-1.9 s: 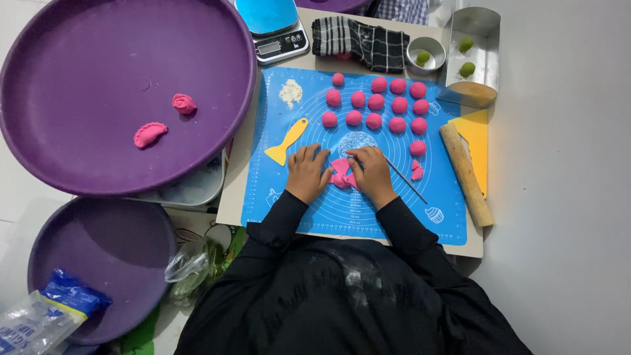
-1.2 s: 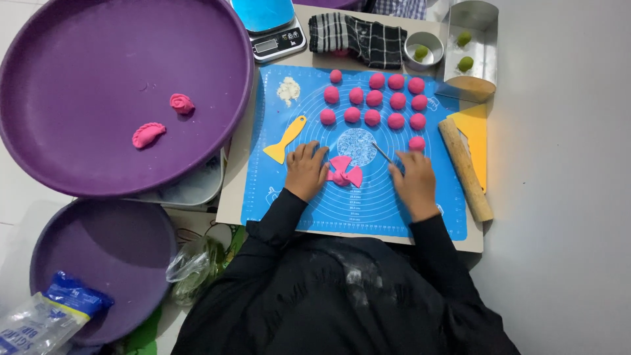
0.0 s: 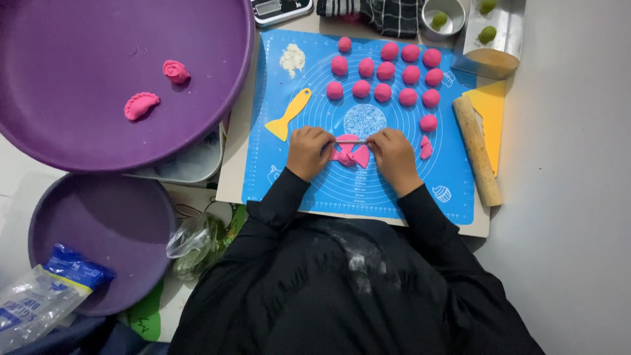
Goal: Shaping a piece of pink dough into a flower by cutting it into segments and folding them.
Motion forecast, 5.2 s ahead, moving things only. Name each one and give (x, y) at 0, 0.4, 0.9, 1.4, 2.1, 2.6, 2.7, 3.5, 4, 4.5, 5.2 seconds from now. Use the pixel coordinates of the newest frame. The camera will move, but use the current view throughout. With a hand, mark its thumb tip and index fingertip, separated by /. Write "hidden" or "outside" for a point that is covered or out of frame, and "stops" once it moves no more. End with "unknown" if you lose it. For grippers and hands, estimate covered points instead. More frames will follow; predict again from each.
thin metal rod: (363, 143) (367, 143) (376, 144) (373, 139) (375, 145) (372, 138) (372, 143) (372, 134) (373, 144) (372, 132) (390, 125)
left hand: (331, 144)/(332, 142) (334, 145)/(336, 144) (334, 159)/(344, 149) (337, 154)/(341, 131) (333, 164)/(341, 144) (333, 153)/(339, 127) (331, 158)/(340, 134) (336, 146)/(338, 120) (336, 164)/(340, 140) (335, 143)/(337, 116) (337, 142)/(340, 128)
right hand: (367, 142)/(369, 142) (382, 141)/(382, 141) (364, 168)/(356, 147) (362, 154)/(352, 137) (362, 166)/(355, 143) (358, 151)/(353, 130) (358, 159)/(353, 137) (354, 141)/(354, 123) (357, 161)/(356, 142) (354, 135)/(355, 120) (364, 129)/(363, 123)

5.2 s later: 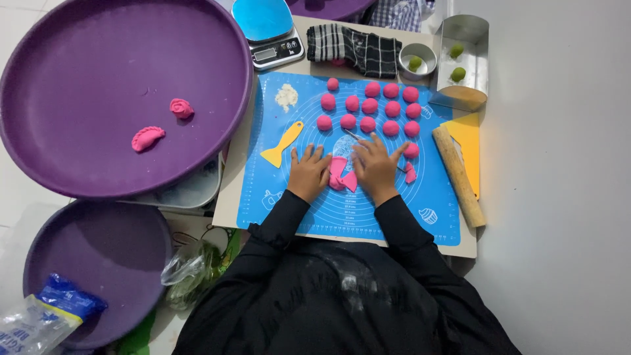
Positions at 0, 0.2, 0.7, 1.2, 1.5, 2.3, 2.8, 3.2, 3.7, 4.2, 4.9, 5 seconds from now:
left hand: (329, 167)/(332, 155) (331, 166)/(333, 159) (335, 165)/(335, 158) (337, 166)/(336, 165) (332, 166)/(337, 156) (336, 172)/(338, 164) (328, 172)/(330, 168) (328, 173)/(329, 169) (324, 177)/(326, 166) (332, 188)/(330, 172) (347, 209)/(343, 179) (346, 211)/(343, 182)
right hand: (353, 155)/(352, 149) (343, 160)/(344, 157) (342, 159)/(345, 161) (339, 161)/(343, 165) (337, 165)/(339, 157) (337, 165)/(342, 168) (336, 169)/(336, 163) (333, 169)/(337, 170) (332, 167)/(338, 169) stops

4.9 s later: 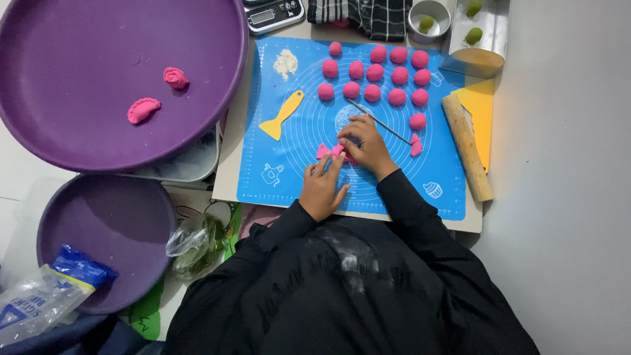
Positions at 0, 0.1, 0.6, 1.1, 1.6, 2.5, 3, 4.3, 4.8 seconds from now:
left hand: (349, 185)/(345, 154) (348, 187)/(345, 157) (348, 186)/(346, 156) (347, 185)/(344, 156) (340, 175)/(338, 153) (345, 160)/(337, 148) (345, 159)/(336, 139) (346, 172)/(328, 147) (349, 177)/(326, 148)
right hand: (337, 140)/(338, 139) (337, 141)/(339, 139) (342, 138)/(341, 147) (342, 138)/(342, 148) (342, 140)/(345, 148) (349, 128)/(348, 141) (345, 129)/(348, 140) (349, 155)/(346, 142) (348, 155)/(345, 142)

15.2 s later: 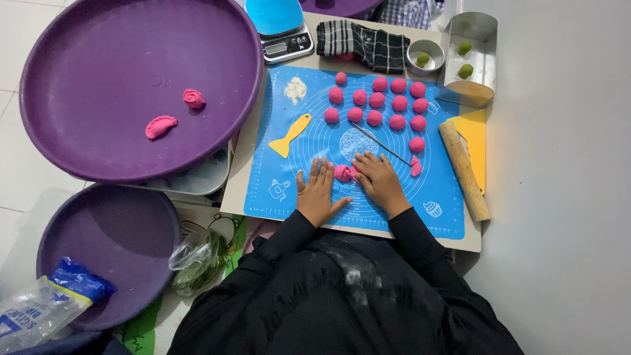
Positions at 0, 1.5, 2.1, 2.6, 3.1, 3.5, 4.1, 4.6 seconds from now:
left hand: (352, 199)/(331, 165) (345, 187)/(328, 157) (326, 168)/(324, 161) (327, 160)/(328, 152) (329, 159)/(325, 152) (329, 162)/(322, 164) (333, 177)/(330, 177) (327, 168)/(328, 171)
right hand: (351, 174)/(350, 161) (352, 175)/(350, 161) (352, 175)/(351, 161) (355, 172)/(352, 160) (331, 170)/(318, 164) (327, 161)/(326, 164) (330, 158)/(329, 160) (332, 154)/(330, 159)

